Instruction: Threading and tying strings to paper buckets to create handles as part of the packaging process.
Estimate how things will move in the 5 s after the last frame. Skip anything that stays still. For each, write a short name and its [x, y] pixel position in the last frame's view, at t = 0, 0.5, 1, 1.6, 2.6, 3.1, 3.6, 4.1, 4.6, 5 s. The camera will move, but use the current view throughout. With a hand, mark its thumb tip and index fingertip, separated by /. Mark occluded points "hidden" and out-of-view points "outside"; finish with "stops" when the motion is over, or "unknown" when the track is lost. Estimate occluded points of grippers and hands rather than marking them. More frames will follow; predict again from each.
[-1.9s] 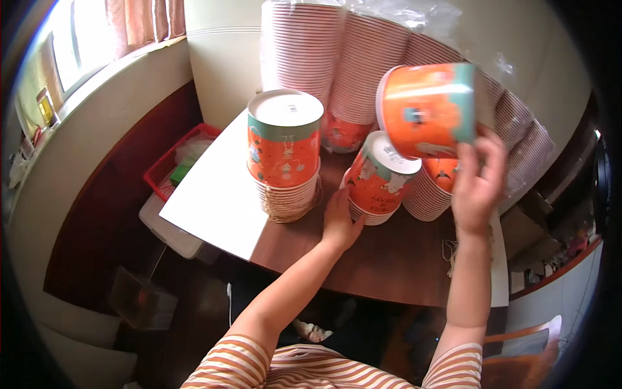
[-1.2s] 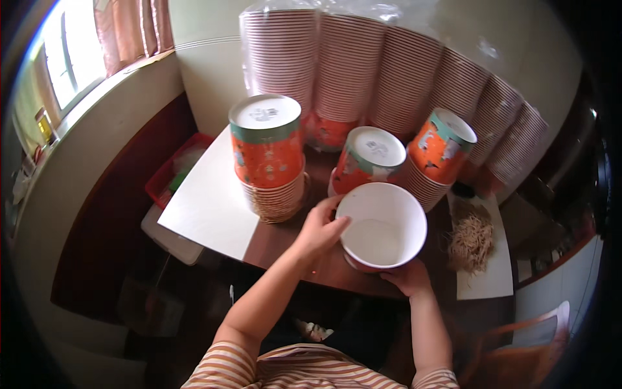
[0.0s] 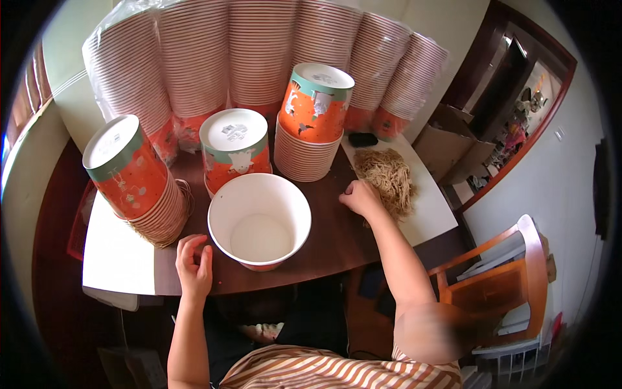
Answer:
orange and green paper bucket: [259, 222] [259, 222] [259, 222] [259, 222] [259, 222] [259, 222] [259, 222] [268, 228] stops
piece of tan twine: [348, 193] [350, 204] [325, 243] [323, 248] [326, 245] [327, 245] [308, 233] [313, 211] stops
left hand: [207, 247]/[204, 237] [212, 260]/[212, 255] [275, 291]/[280, 291] [272, 295]/[278, 299] [303, 304]/[303, 295] [276, 314]/[282, 298] [225, 243]/[219, 233] [222, 229]/[223, 215] [218, 222]/[226, 219] [219, 223]/[225, 218]
right hand: [341, 198]/[348, 194] [337, 230]/[336, 230] [292, 299]/[292, 293] [285, 303]/[283, 295] [314, 296]/[316, 292] [296, 299]/[295, 294] [270, 247]/[269, 248] [240, 213]/[244, 215] [235, 216]/[239, 219] [234, 216]/[238, 218]

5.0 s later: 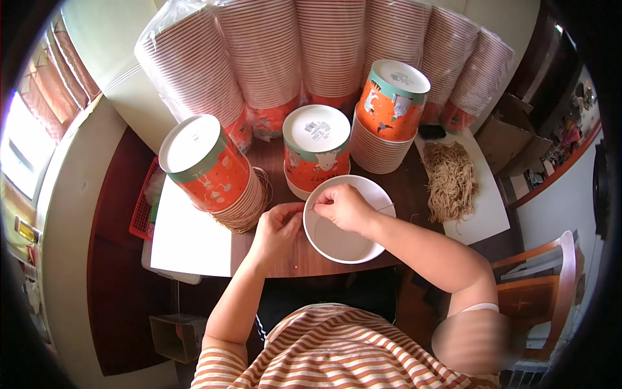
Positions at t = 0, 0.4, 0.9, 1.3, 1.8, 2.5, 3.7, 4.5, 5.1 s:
orange and green paper bucket: [348, 224] [350, 222] [344, 212] [347, 214] [323, 214] [319, 204] [315, 209] [291, 212] [293, 211]
piece of tan twine: [383, 208] [382, 207] [333, 249] [334, 259] [332, 262] [325, 259] [318, 258] [313, 262] [310, 257]
left hand: [301, 214]/[305, 209] [301, 216]/[303, 210] [306, 249]/[312, 252] [309, 262]/[312, 263] [323, 273]/[321, 268] [317, 255]/[314, 247] [311, 258]/[308, 255] [306, 257]/[305, 262] [309, 257]/[310, 261]
right hand: [315, 208]/[317, 209] [311, 209]/[315, 211] [359, 268]/[355, 263] [325, 277]/[320, 270] [325, 267]/[327, 262] [328, 265]/[330, 262] [327, 258]/[327, 254] [314, 252]/[311, 252] [313, 255]/[308, 253]

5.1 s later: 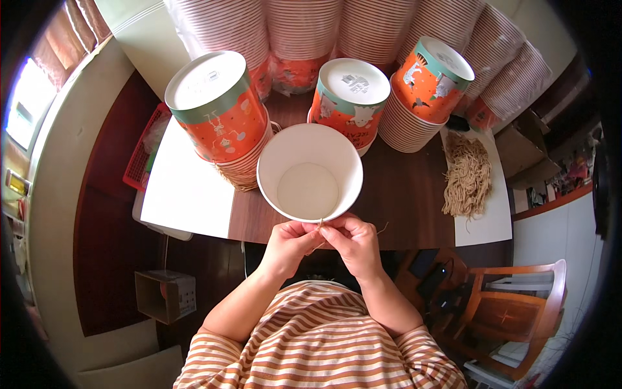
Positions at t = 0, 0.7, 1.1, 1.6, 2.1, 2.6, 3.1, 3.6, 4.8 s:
left hand: [320, 228]/[320, 233] [318, 232]/[315, 230] [320, 233]/[311, 226] [317, 235]/[311, 226] [315, 230]/[312, 222] [312, 230]/[312, 226] [310, 233]/[313, 230] [303, 228]/[307, 227] [304, 227]/[308, 223]

